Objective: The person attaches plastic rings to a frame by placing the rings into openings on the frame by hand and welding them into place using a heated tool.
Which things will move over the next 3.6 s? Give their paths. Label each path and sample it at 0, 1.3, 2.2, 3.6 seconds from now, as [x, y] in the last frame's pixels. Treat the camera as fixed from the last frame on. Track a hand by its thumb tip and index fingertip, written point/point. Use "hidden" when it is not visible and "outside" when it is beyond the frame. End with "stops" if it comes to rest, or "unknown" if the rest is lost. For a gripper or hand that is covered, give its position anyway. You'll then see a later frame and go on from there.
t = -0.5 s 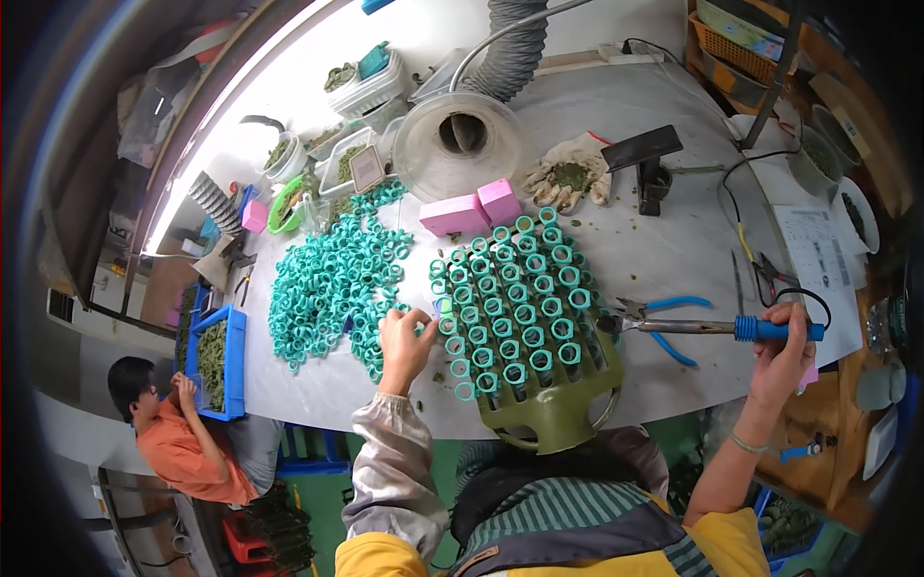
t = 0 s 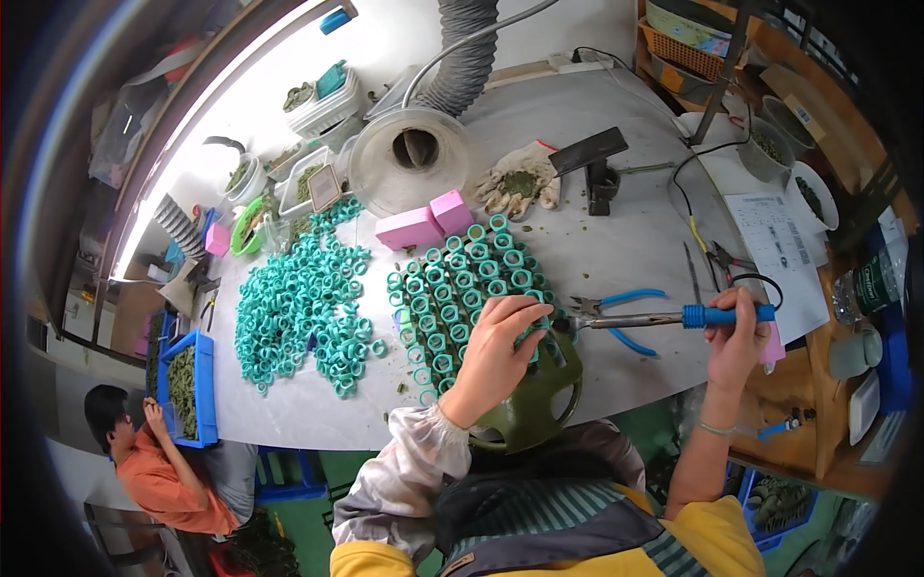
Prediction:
soldering iron with blue handle: [671, 319] [689, 332] [679, 323] [607, 148]
teal plastic ring: hidden [401, 326] [565, 328] hidden
left hand: [541, 336]/[551, 308] [405, 344]/[403, 320] [558, 354]/[569, 332] [422, 441]/[427, 409]
right hand: [743, 293]/[726, 306] [770, 301]/[751, 321] [749, 289]/[731, 307] [646, 149]/[635, 165]

